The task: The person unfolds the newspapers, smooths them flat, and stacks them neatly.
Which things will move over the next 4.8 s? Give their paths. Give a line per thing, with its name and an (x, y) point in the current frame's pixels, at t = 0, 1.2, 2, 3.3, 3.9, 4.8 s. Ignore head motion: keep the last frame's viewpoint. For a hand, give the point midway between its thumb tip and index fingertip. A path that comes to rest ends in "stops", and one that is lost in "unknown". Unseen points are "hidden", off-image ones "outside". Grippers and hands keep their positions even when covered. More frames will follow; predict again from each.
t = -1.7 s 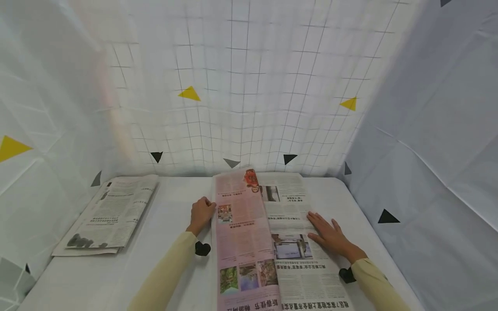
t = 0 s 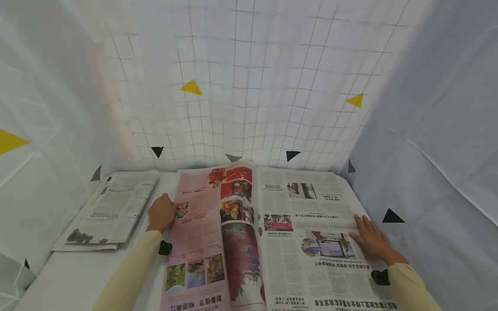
left hand: (175, 205) (164, 204) (165, 203) (165, 202) (153, 201) (147, 202)
right hand: (358, 223) (361, 223) (304, 214) (300, 217) stops

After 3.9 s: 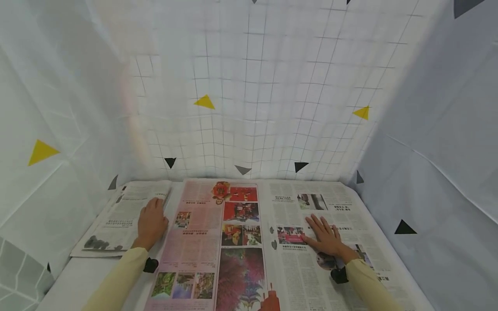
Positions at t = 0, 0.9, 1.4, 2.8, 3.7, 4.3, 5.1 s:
newspaper with red masthead and orange page: (127, 215) (129, 216) (147, 212) (182, 215) (200, 218) (214, 217) (225, 219)
left hand: (166, 208) (160, 209) (176, 208) (213, 212) (231, 214) (242, 214) (238, 217)

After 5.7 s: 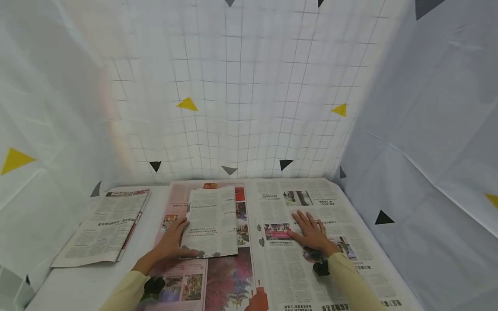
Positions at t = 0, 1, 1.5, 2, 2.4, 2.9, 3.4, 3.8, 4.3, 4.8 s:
newspaper with red masthead and orange page: (212, 221) (218, 217) (230, 213) (234, 209) stops
left hand: (199, 237) (205, 238) (217, 233) unknown

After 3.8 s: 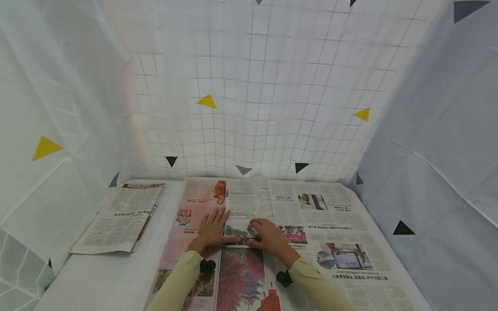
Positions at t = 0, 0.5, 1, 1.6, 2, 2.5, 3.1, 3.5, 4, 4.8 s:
newspaper with red masthead and orange page: (249, 207) (249, 207) (249, 206) (249, 205) (251, 204) (257, 204) (271, 205) stops
right hand: (253, 237) (253, 234) (254, 231) (260, 225) (273, 214) (289, 215) (311, 212) (319, 215) (325, 217) (323, 219)

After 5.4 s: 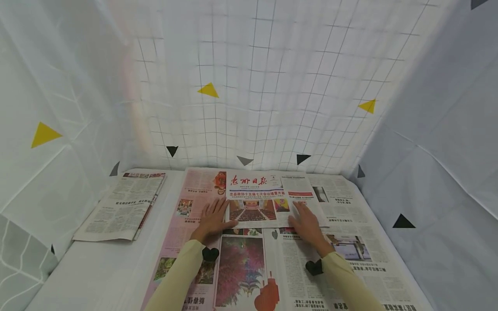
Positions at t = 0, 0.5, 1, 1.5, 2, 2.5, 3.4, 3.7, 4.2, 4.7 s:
left hand: (237, 211) (238, 212) (238, 212) (240, 210) (243, 210) (248, 214) (259, 231) (261, 234) stops

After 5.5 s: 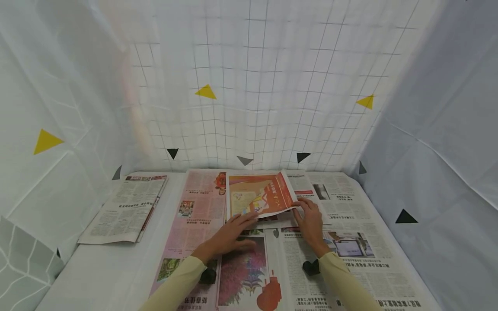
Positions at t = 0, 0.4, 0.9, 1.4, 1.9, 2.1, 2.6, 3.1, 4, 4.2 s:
newspaper with red masthead and orange page: (274, 198) (274, 197) (274, 197) (274, 196) (274, 196) (274, 197) (273, 195) (275, 196) (279, 204) (279, 207)
left hand: (262, 232) (248, 215) (239, 212) (237, 213) stops
right hand: (298, 208) (297, 208) (298, 207) (294, 205) (291, 203) (290, 203) (284, 200) (273, 203) (259, 233) (256, 241)

